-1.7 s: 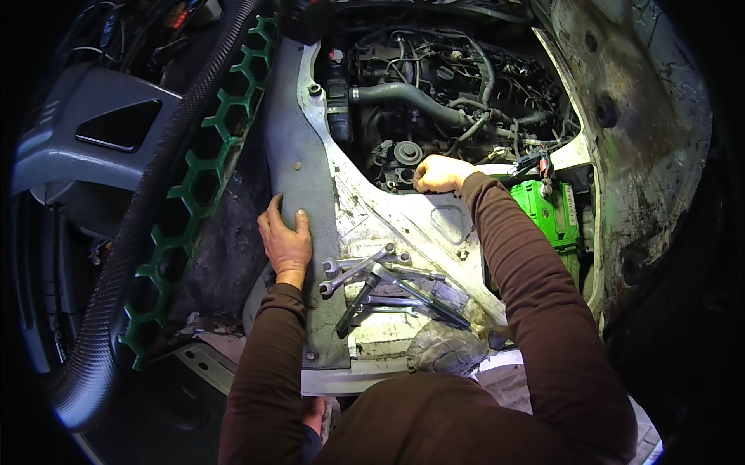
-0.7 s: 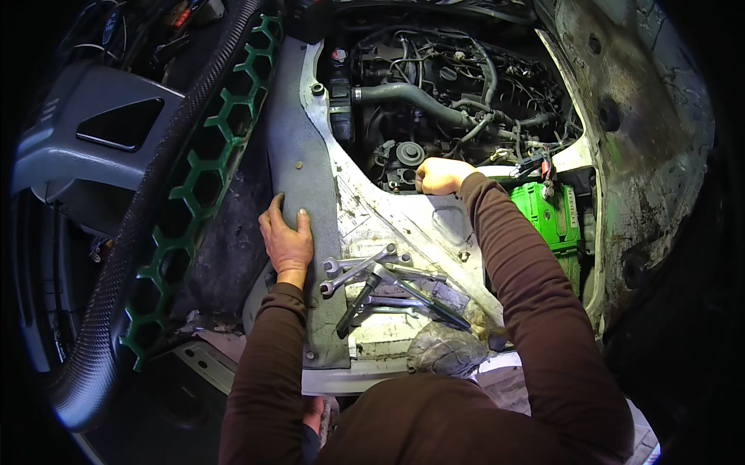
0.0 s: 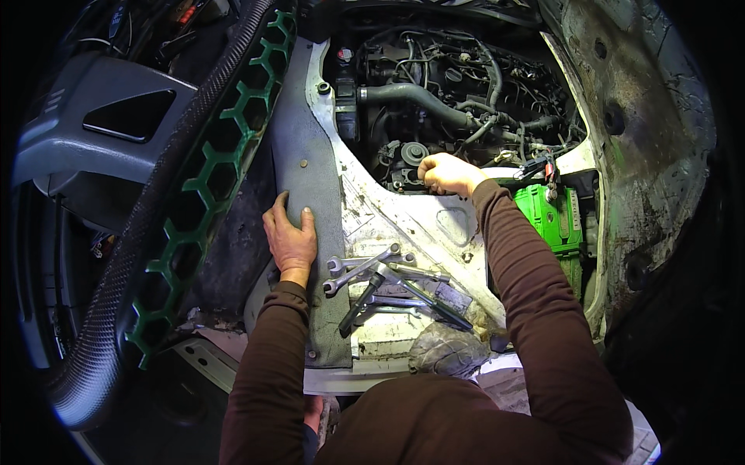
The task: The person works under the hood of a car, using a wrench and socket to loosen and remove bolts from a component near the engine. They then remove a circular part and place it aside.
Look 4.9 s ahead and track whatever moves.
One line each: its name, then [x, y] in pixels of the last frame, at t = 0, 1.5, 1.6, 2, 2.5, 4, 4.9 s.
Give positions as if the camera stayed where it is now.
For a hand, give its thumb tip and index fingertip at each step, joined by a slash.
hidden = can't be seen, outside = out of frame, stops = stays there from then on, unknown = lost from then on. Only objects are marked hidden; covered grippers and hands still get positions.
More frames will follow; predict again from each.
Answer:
ratchet wrench with long black socket: [416, 291] [416, 291] [416, 291] [416, 291] hidden [456, 137] [437, 139]
right hand: [426, 182]/[421, 182] [401, 193]/[409, 190] [403, 194]/[407, 191] [404, 185]/[404, 179] [337, 265]/[327, 250] [453, 144]/[450, 139] [437, 151]/[438, 147]

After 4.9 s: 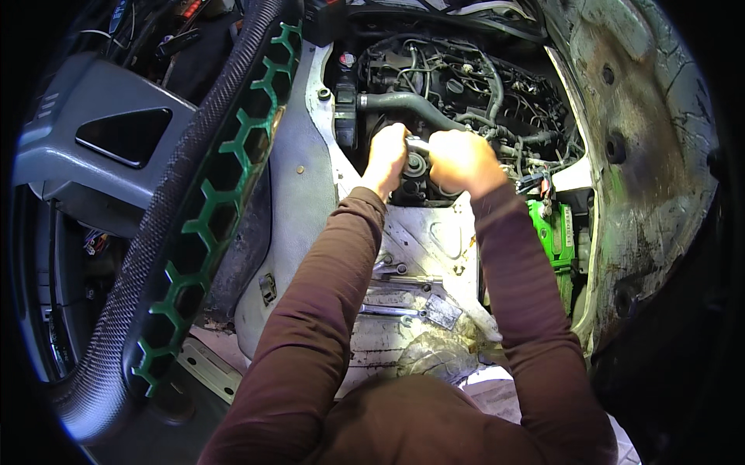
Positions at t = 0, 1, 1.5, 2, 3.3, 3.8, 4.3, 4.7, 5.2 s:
ratchet wrench with long black socket: [440, 151] [436, 142] [441, 140] [437, 146] [433, 147] [431, 161] [435, 147] [425, 145] [438, 141]
right hand: [440, 163]/[440, 159] [439, 145]/[439, 147] [443, 143]/[444, 143] [436, 144]/[440, 143] [433, 146]/[438, 146] [413, 152]/[420, 151] [420, 146]/[425, 144] [416, 146]/[422, 149] [442, 142]/[441, 137]

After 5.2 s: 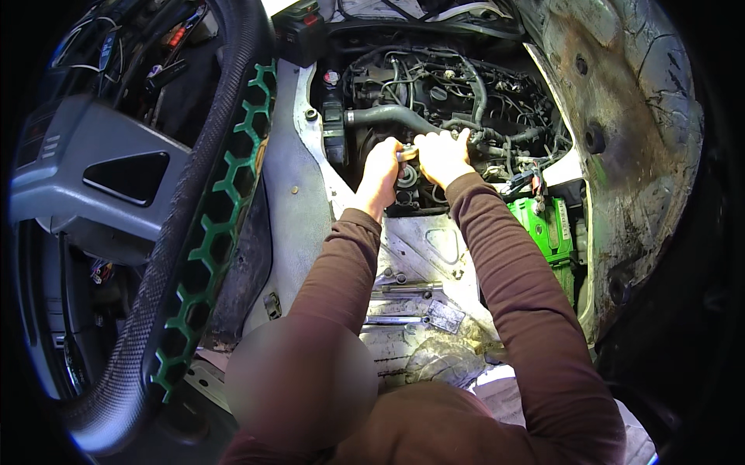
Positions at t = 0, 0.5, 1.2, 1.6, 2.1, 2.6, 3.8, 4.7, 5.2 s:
ratchet wrench with long black socket: [420, 150] [415, 148] [486, 193] [434, 307] [414, 314] stops
left hand: [391, 140]/[401, 147] [383, 137]/[396, 142] [390, 213]/[388, 206] [397, 206]/[398, 202] [386, 209]/[386, 207] [385, 208]/[381, 206] [382, 206]/[377, 201] stops
right hand: [423, 152]/[423, 146] [425, 155]/[420, 143] [486, 217]/[489, 213] [441, 314]/[440, 308] [416, 324]/[423, 316] stops

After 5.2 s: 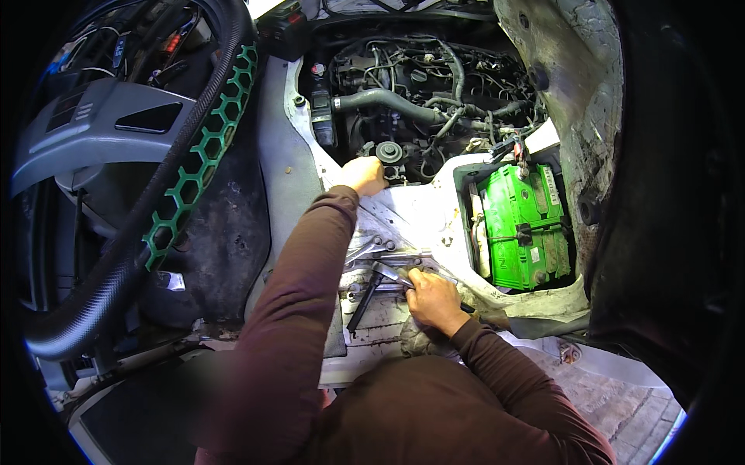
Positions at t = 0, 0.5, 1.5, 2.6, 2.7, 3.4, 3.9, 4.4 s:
left hand: [376, 182]/[374, 179] [376, 183]/[371, 180] [381, 184]/[373, 180] [379, 183]/[371, 179] [379, 181]/[371, 178] [229, 255]/[222, 252] [263, 201]/[252, 194] [355, 180]/[349, 158]
right hand: [409, 292]/[415, 284] [408, 292]/[414, 285] [409, 292]/[415, 285] [409, 293]/[415, 285] [409, 292]/[415, 284] [408, 294]/[415, 286] [412, 241]/[418, 226] [397, 140]/[397, 154]

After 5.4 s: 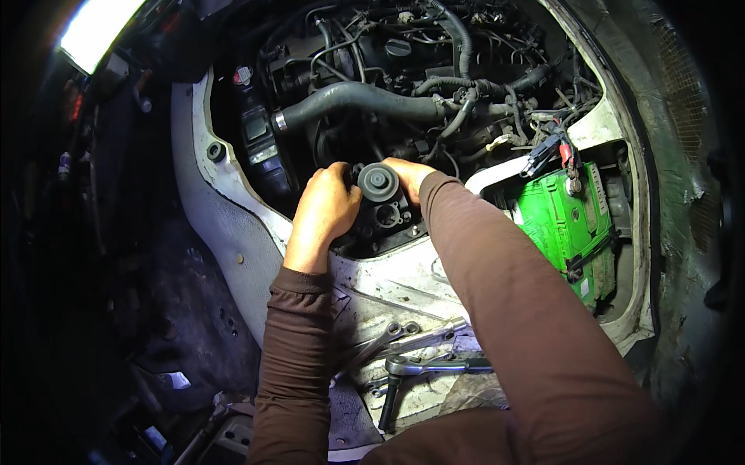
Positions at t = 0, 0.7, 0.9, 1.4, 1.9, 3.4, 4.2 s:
metal valve assembly with round cap: [378, 199] [381, 190] [380, 187] [377, 179] [369, 174] [382, 171] [375, 166]
left hand: [352, 187]/[342, 168] [355, 177]/[342, 161] [351, 175]/[339, 160] [344, 165]/[331, 150] [336, 163]/[322, 146] [399, 240]/[373, 228] [386, 250]/[368, 231]
right hand: [369, 166]/[360, 179] [376, 157]/[370, 165] [379, 155]/[363, 159] [370, 151]/[363, 159] [377, 149]/[370, 158] [388, 188]/[393, 134] [382, 184]/[390, 131]

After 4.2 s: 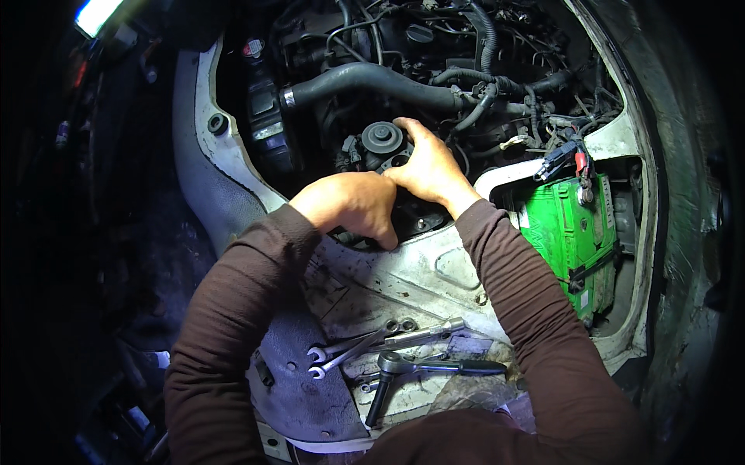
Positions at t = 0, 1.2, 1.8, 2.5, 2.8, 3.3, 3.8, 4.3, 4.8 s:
metal valve assembly with round cap: [382, 156] [418, 141] [418, 151] [425, 144] [418, 136] [417, 139] [395, 158] [428, 146] [426, 153]
left hand: [386, 244]/[369, 223] [446, 192]/[448, 159] [381, 164]/[361, 135] [422, 156]/[383, 147] [416, 152]/[377, 146] [404, 153]/[376, 141] [399, 144]/[409, 152] [401, 131]/[409, 136] [426, 190]/[432, 176]
right hand: [387, 175]/[400, 121] [438, 146]/[430, 113] [440, 155]/[431, 115] [464, 159]/[464, 148] [450, 128]/[451, 119] [459, 98]/[456, 94] [399, 127]/[402, 116] [464, 158]/[459, 144] [470, 149]/[453, 142]

